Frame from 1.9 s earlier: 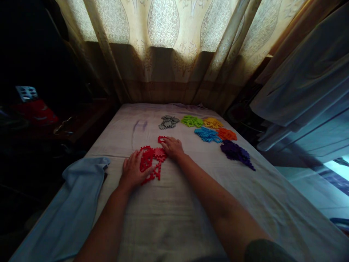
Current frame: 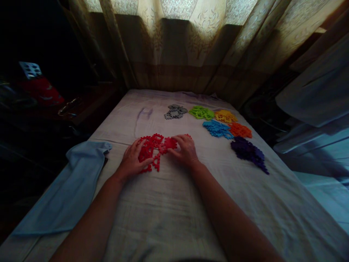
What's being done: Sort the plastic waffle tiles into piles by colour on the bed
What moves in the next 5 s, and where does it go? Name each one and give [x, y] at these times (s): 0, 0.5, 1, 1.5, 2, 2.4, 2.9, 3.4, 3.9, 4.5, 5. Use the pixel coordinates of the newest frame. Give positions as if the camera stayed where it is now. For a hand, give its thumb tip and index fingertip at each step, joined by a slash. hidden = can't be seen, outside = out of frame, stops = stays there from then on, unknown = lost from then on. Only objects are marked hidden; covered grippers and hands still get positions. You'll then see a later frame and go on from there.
red waffle tile: [170, 143] [185, 138] [192, 138] [192, 138] hidden hidden hidden hidden hidden hidden hidden
red square waffle tile: hidden [166, 147] [166, 149] [175, 142] [187, 139] [190, 138] [190, 138] hidden hidden hidden hidden
red triangular waffle tile: [156, 163] [156, 163] [156, 163] [156, 163] [156, 163] [156, 158] [169, 148] [192, 137] [192, 137] hidden hidden
left hand: [149, 159]/[145, 141] [153, 162]/[147, 145] [157, 168]/[154, 146] [156, 165]/[154, 150] [156, 165]/[157, 154] [156, 165]/[155, 152] [156, 165]/[154, 151] [154, 163]/[154, 150] [143, 160]/[138, 144] [148, 158]/[146, 145] [149, 157]/[147, 145]
right hand: [169, 149]/[171, 139] [182, 143]/[183, 136] [166, 153]/[166, 145] [174, 147]/[176, 138] [184, 141]/[184, 137] [162, 160]/[161, 157] [177, 150]/[177, 151] [199, 138]/[201, 140] [166, 152]/[162, 146] [161, 155]/[161, 153] [167, 150]/[167, 149]

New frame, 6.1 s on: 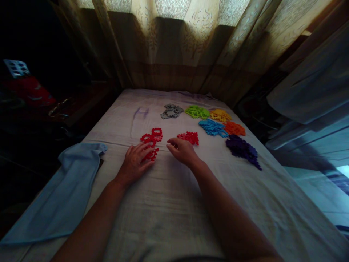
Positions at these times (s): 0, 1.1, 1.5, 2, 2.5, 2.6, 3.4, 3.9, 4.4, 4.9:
red waffle tile: [152, 154] [198, 143] [197, 144] [200, 146] [200, 146] [200, 146] hidden hidden hidden hidden
red square waffle tile: hidden [136, 152] [134, 154] [136, 156] [135, 158] [134, 155] [157, 150] [195, 139] [190, 137] hidden
red triangular waffle tile: hidden [147, 154] [147, 154] [147, 154] [147, 154] [147, 154] [146, 153] [146, 152] [153, 154] [161, 152]
left hand: [152, 161]/[153, 149] [134, 154]/[132, 147] [131, 151]/[129, 149] [134, 153]/[133, 145] [134, 154]/[131, 154] [133, 152]/[129, 151] [148, 152]/[142, 149] [145, 157]/[141, 155] [152, 159]/[148, 154] [153, 158]/[151, 150]
right hand: [169, 146]/[167, 144] [203, 138]/[201, 136] [196, 138]/[192, 138] [171, 149]/[168, 149] [171, 149]/[167, 148] [170, 148]/[167, 148] [165, 151]/[164, 152] [201, 138]/[200, 143] [186, 139]/[186, 144] [167, 149]/[166, 150]

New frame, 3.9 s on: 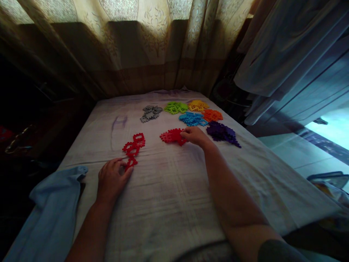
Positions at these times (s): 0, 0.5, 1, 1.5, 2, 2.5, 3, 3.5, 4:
red triangular waffle tile: [131, 162] [138, 162] [145, 158] [175, 135] [175, 135] hidden hidden hidden hidden
red waffle tile: [130, 148] [130, 148] [130, 148] [130, 148] [136, 156] [148, 148] [166, 142] [166, 142] hidden
red square waffle tile: hidden hidden hidden hidden hidden [132, 154] [132, 154] [134, 155] [163, 144]
left hand: [131, 168]/[126, 167] [137, 168]/[133, 164] [137, 167]/[134, 159] [139, 168]/[136, 156] [140, 164]/[139, 160] [152, 152]/[150, 147] [156, 146]/[155, 141] [137, 159]/[131, 152] [162, 149]/[156, 139]
right hand: [182, 134]/[182, 138] [167, 138]/[168, 143] [150, 153]/[150, 155] [178, 135]/[178, 135] [183, 129]/[181, 131] [191, 128]/[188, 130] stops

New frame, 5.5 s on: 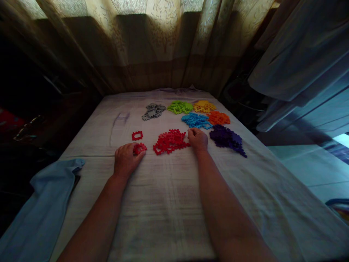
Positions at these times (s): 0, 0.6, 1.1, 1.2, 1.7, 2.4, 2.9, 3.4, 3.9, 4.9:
red waffle tile: [140, 149] [159, 147] hidden hidden hidden hidden hidden hidden hidden hidden
red square waffle tile: [137, 135] [137, 135] [152, 140] hidden hidden hidden hidden hidden hidden hidden
pile of red waffle tiles: [171, 141] [171, 141] [171, 141] [170, 141] [165, 141] [158, 128] stops
pile of purple waffle tiles: [227, 138] [227, 138] [227, 138] [227, 138] [227, 138] [227, 138] [227, 138] [217, 135] [170, 139] [144, 141]
left hand: [143, 151]/[138, 145] [142, 140]/[140, 136] [152, 144]/[151, 141] [159, 148]/[156, 141] [162, 153]/[156, 140] [159, 135]/[154, 124] [147, 137]/[144, 129] [135, 152]/[136, 146] [134, 152]/[136, 146] [132, 149]/[131, 142]
right hand: [189, 130]/[188, 132] [189, 130]/[187, 132] [189, 131]/[187, 132] [189, 130]/[187, 132] [172, 135]/[173, 129] [165, 121]/[165, 120] [177, 124]/[178, 120] [221, 133]/[223, 132] [168, 137]/[173, 130] [214, 112]/[218, 112]

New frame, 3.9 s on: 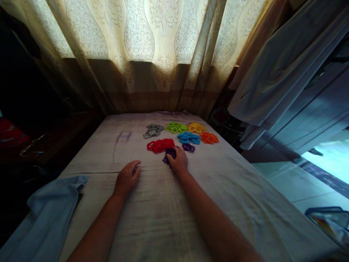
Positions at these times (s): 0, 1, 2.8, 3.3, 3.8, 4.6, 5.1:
pile of purple waffle tiles: [171, 156] [149, 157] [149, 157] [149, 157] [149, 157] [149, 157] hidden
pile of orange waffle tiles: [209, 138] [205, 137] [177, 154] [177, 154] [177, 154] [177, 154] hidden
pile of green waffle tiles: [176, 127] [176, 127] [174, 129] [157, 128] [150, 135] hidden hidden
pile of grey waffle tiles: [153, 130] [153, 130] [153, 130] [153, 130] [143, 132] [141, 134] [141, 134]
heap of mixed-colour waffle tiles: hidden hidden hidden hidden hidden [162, 149] [155, 156]
left hand: [139, 168]/[140, 162] [137, 165]/[135, 158] [131, 164]/[130, 159] [130, 163]/[129, 158] [129, 163]/[127, 158] [129, 162]/[128, 158] [142, 165]/[136, 155]
right hand: [168, 154]/[173, 147] [205, 133]/[208, 133] [178, 121]/[182, 120] [157, 132]/[157, 133] [146, 128]/[149, 127] [174, 129]/[176, 129] [158, 141]/[157, 135]

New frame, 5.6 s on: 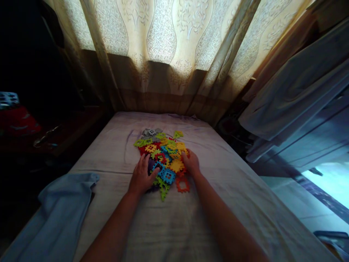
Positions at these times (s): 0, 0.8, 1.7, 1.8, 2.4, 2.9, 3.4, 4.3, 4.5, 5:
heap of mixed-colour waffle tiles: [165, 160] [156, 158] [156, 149] [156, 148] [156, 153] [156, 153] [156, 154] [157, 158] stops
left hand: [157, 167]/[149, 155] [135, 151]/[127, 145] [148, 130]/[148, 132] [144, 129]/[143, 131] [153, 136]/[146, 132] [154, 147]/[150, 146] [154, 176]/[155, 162] [140, 174]/[138, 165] [129, 179]/[129, 170] [152, 190]/[149, 176]

